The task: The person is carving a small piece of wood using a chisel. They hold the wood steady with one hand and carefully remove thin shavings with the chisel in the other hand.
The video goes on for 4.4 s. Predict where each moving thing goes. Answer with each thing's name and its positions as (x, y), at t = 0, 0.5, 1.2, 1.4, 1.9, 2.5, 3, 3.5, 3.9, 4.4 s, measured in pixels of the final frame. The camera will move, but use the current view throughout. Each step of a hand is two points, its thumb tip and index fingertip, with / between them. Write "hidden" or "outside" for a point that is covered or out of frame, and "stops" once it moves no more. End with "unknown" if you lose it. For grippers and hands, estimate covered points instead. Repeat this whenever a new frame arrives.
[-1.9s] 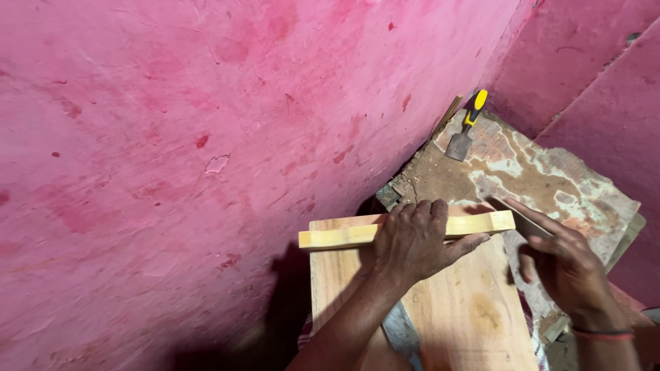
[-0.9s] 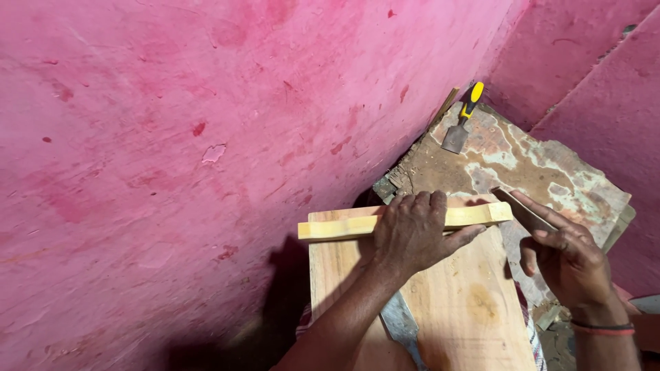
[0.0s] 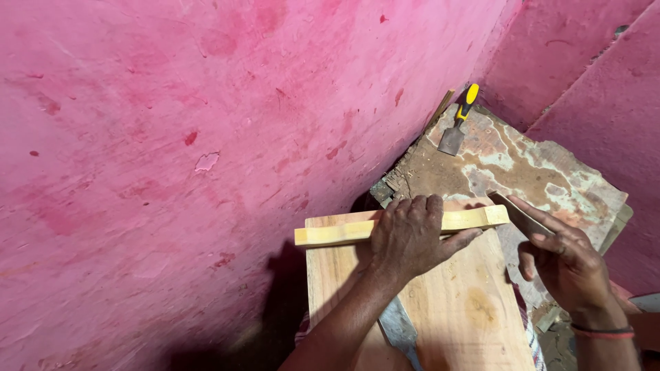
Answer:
flat metal file: (522, 216) (516, 215) (500, 203) (514, 220) (514, 220) (498, 199) (494, 196) (494, 196) (503, 205) (507, 212)
left hand: (474, 237)/(434, 213) (473, 237)/(431, 210) (473, 235)/(431, 198) (473, 234)/(432, 203) (473, 232)/(429, 208) (474, 229)/(431, 199) (474, 230)/(430, 194) (475, 228)/(431, 192) (473, 230)/(429, 199) (471, 231)/(427, 206)
right hand: (538, 234)/(515, 202) (535, 228)/(509, 200) (515, 217)/(488, 194) (533, 230)/(506, 205) (523, 228)/(494, 206) (515, 211)/(484, 188) (516, 210)/(483, 187) (516, 205)/(481, 187) (524, 214)/(495, 195) (527, 221)/(498, 199)

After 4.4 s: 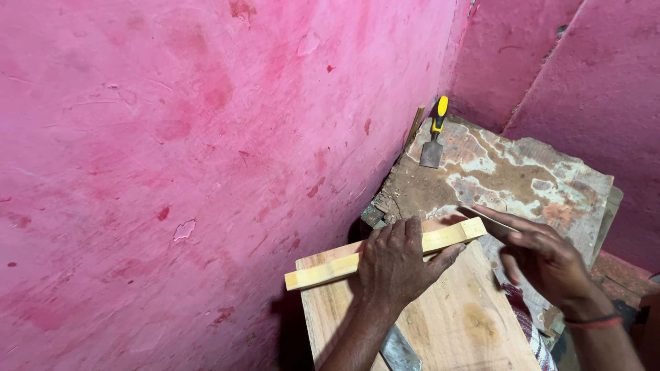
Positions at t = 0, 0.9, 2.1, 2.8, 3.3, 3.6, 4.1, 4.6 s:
flat metal file: (493, 226) (501, 235) (479, 216) (497, 228) (501, 230) (486, 221) (488, 221) (493, 222)
right hand: (513, 233)/(482, 213) (522, 241)/(491, 219) (500, 226)/(463, 212) (510, 234)/(479, 213) (514, 235)/(485, 214) (507, 231)/(477, 211) (508, 232)/(483, 212) (516, 238)/(487, 214)

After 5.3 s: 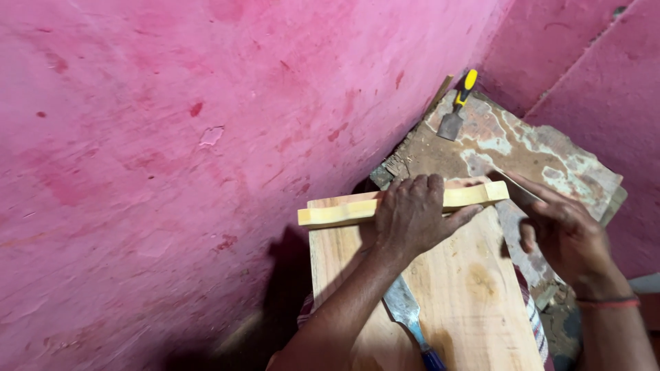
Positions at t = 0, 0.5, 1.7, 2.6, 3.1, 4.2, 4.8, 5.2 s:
flat metal file: (519, 195) (508, 185) (514, 203) (511, 203) (514, 206) (498, 188) (491, 184) (496, 183)
right hand: (541, 205)/(510, 177) (527, 195)/(500, 172) (533, 208)/(506, 185) (527, 205)/(503, 185) (535, 203)/(506, 187) (523, 177)/(485, 183) (522, 179)/(483, 178) (525, 183)/(487, 180)

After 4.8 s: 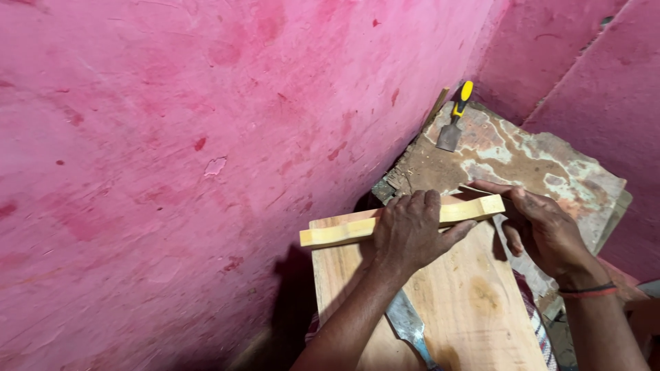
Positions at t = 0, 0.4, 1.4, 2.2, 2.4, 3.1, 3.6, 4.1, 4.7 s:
flat metal file: (490, 196) (495, 196) (506, 208) (504, 204) (514, 216) (505, 198) (505, 198) (509, 203) (515, 216)
right hand: (520, 190)/(482, 190) (523, 195)/(486, 192) (505, 225)/(493, 189) (508, 224)/(495, 189) (513, 235)/(499, 189) (515, 218)/(504, 178) (516, 219)/(504, 180) (511, 219)/(504, 179) (520, 235)/(505, 190)

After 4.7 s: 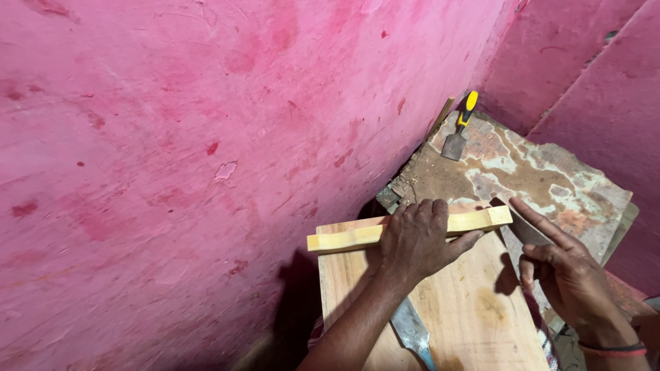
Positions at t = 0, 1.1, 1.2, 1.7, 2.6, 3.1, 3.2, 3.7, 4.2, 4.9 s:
flat metal file: (521, 226) (508, 212) (507, 212) (505, 209) (497, 206) (496, 209) (501, 210) (522, 214) (515, 214) (488, 207)
right hand: (526, 245)/(511, 200) (517, 233)/(500, 195) (518, 234)/(501, 196) (514, 232)/(496, 199) (519, 222)/(488, 202) (515, 220)/(484, 205) (521, 218)/(494, 205) (525, 219)/(514, 206) (535, 212)/(511, 206) (513, 212)/(490, 205)

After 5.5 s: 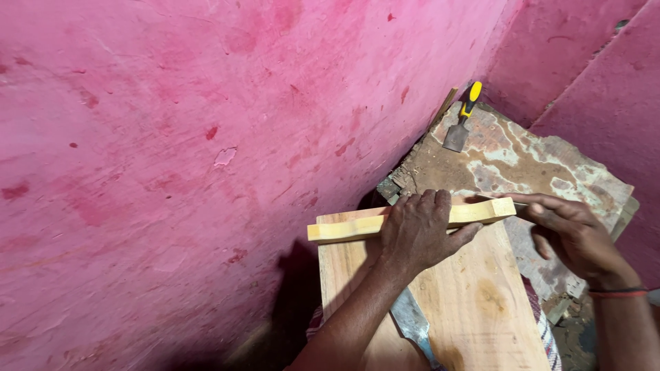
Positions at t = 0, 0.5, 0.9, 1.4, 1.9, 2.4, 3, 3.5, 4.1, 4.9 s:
flat metal file: (514, 205) (516, 206) (508, 201) (513, 203) (519, 200) (522, 200) (517, 199) (514, 197) (503, 194) (519, 199)
right hand: (532, 207)/(511, 201) (540, 205)/(515, 197) (531, 205)/(508, 198) (541, 203)/(517, 194) (546, 201)/(522, 191) (550, 198)/(525, 189) (546, 197)/(519, 188) (544, 194)/(519, 187) (534, 192)/(509, 188) (548, 200)/(522, 191)

